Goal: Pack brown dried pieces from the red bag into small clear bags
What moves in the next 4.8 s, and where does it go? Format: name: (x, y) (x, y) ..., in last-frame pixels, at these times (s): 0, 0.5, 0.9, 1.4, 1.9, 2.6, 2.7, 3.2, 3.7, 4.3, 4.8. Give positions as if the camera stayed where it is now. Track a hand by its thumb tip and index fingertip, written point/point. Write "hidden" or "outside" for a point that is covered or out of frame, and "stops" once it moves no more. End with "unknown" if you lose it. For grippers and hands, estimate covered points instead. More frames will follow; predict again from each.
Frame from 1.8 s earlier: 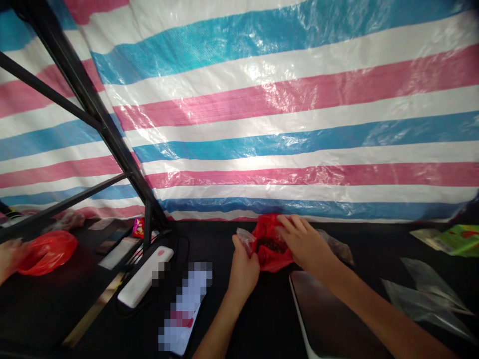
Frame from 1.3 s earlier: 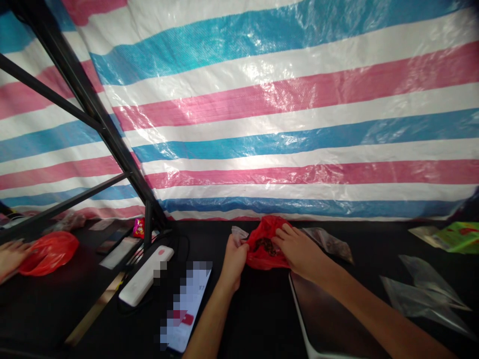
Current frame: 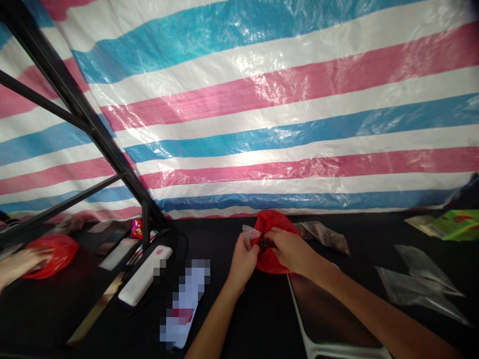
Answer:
red plastic bag: (272, 241) (269, 241) (268, 253) (268, 253) (268, 253) (268, 253) (268, 253) (268, 253) (268, 253) (264, 244) (265, 248)
small clear bag: (250, 235) (242, 232) (252, 237) (257, 243) (258, 243) (256, 240) (257, 241) (255, 241) (249, 242) stops
small clear scoop cup: (268, 242) (269, 234) (267, 226) (268, 238) (262, 239) (261, 236) (262, 237) (258, 240) (269, 233) (277, 243) (272, 244)
left hand: (259, 248)/(258, 236) (251, 239)/(245, 231) (252, 245)/(256, 237) (262, 249)/(265, 238) (265, 248)/(262, 235) (266, 246)/(259, 223) (265, 245)/(259, 222) (262, 243)/(254, 222) (256, 238)/(249, 241) (251, 247)/(250, 245) (258, 246)/(255, 236)
right hand: (275, 247)/(265, 244) (271, 240)/(262, 238) (272, 228)/(262, 226) (273, 242)/(261, 238) (272, 239)/(251, 238) (264, 240)/(252, 233) (264, 241)/(252, 238) (263, 242)/(248, 240) (271, 228)/(261, 231) (283, 246)/(274, 242) (276, 247)/(269, 242)

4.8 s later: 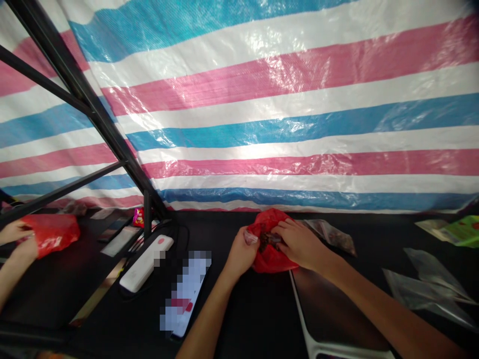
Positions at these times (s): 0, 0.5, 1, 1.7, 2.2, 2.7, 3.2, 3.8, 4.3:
small clear scoop cup: (275, 239) (275, 239) (270, 241) (266, 228) (263, 235) (262, 236) (261, 235) (259, 224) (267, 242)
left hand: (260, 241)/(257, 231) (262, 239)/(259, 235) (260, 236)/(255, 229) (257, 236)/(254, 231) (260, 242)/(258, 239) (262, 239)/(258, 235) (263, 237)/(258, 234) (257, 229)/(252, 234) (254, 247)/(248, 242)
right hand: (279, 243)/(272, 237) (280, 243)/(272, 239) (274, 245)/(266, 239) (272, 232)/(263, 225) (271, 242)/(255, 235) (268, 240)/(254, 237) (267, 236)/(251, 231) (269, 227)/(257, 219) (276, 245)/(269, 242)

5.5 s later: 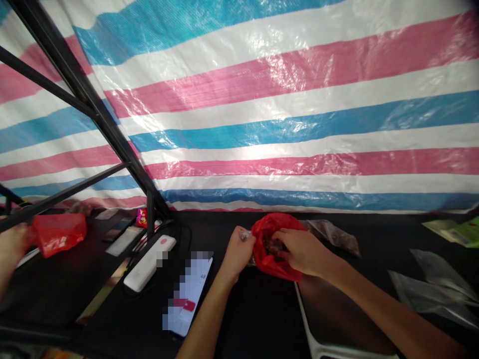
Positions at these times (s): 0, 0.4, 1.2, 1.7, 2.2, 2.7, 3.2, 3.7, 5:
red plastic bag: (275, 246) (274, 246) (280, 257) (280, 257) (280, 257) (280, 257) (278, 250) stops
small clear bag: (246, 238) (247, 239) (254, 239) (256, 242) (253, 240) (256, 241) (248, 239) (254, 238) (247, 238)
small clear scoop cup: (277, 245) (274, 244) (269, 231) (263, 232) (280, 247) (276, 246) (276, 242) (269, 230) hidden
left hand: (254, 238)/(250, 235) (256, 240)/(252, 236) (261, 238)/(261, 236) (269, 238)/(268, 234) (259, 240)/(260, 234) (264, 249)/(266, 236) (258, 241)/(258, 233) (260, 240)/(259, 231) (254, 232)/(248, 235)
right hand: (281, 252)/(275, 246) (283, 250)/(273, 245) (277, 236)/(265, 228) (274, 233)/(257, 226) (290, 245)/(277, 244) (282, 249)/(277, 246) (277, 249)/(273, 247) (277, 234)/(267, 228) unknown

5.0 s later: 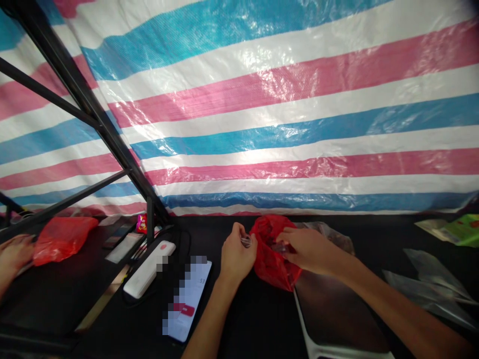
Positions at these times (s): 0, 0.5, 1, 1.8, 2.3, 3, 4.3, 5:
red plastic bag: (275, 253) (271, 251) (272, 248) (267, 248) stops
small clear bag: (245, 241) (243, 250) (242, 250) (253, 242) (246, 240) (250, 242) (334, 310) (334, 310)
small clear scoop cup: hidden (265, 249) (269, 250) (260, 234) (261, 232) hidden hidden hidden
left hand: (252, 236)/(246, 239) (256, 250)/(245, 240) (253, 250)/(245, 239) (265, 240)/(258, 223) (256, 234)/(249, 219) (257, 242)/(247, 220) (256, 243)/(259, 244) (248, 237)/(254, 244)

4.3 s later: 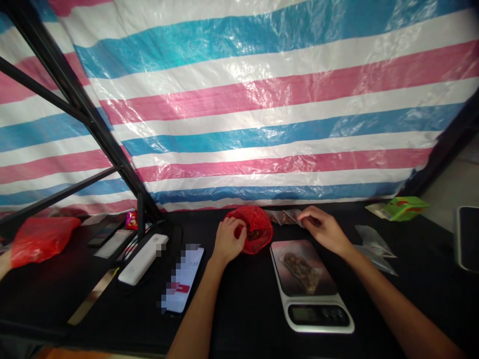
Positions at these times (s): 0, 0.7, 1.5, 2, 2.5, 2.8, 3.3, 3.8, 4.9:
small clear bag: (302, 270) (302, 270) (263, 231) (271, 232) (279, 232) (297, 257) (296, 257) (296, 257) (262, 230)
left hand: (243, 228)/(246, 229) (236, 223)/(241, 228) (240, 234)/(246, 242) (239, 232)/(244, 239) (239, 231)/(243, 238) (241, 233)/(246, 239) (241, 231)/(247, 236) (227, 226)/(234, 227) (223, 224)/(229, 227)
right hand: (302, 219)/(298, 221) (291, 238)/(286, 227) (262, 235)/(256, 223) unknown

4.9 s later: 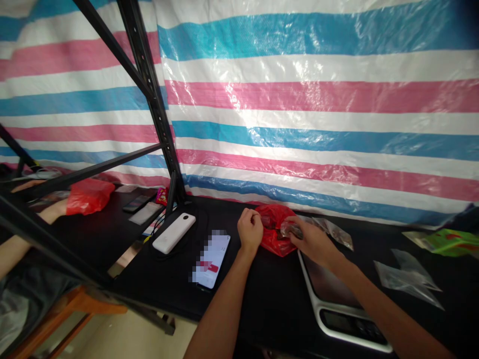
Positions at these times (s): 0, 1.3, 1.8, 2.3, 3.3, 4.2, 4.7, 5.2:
small clear bag: (292, 230) (338, 265) (338, 265) (338, 267) (259, 218) (266, 222) stops
small clear scoop cup: hidden hidden hidden hidden hidden (285, 232) (282, 232) (283, 218)
left hand: (254, 216)/(260, 220) (259, 219)/(266, 225) (260, 221)/(266, 228) (263, 222)/(269, 230) (253, 207)/(254, 212) (270, 224)/(265, 220) (272, 220)/(265, 218) (274, 219)/(268, 211)

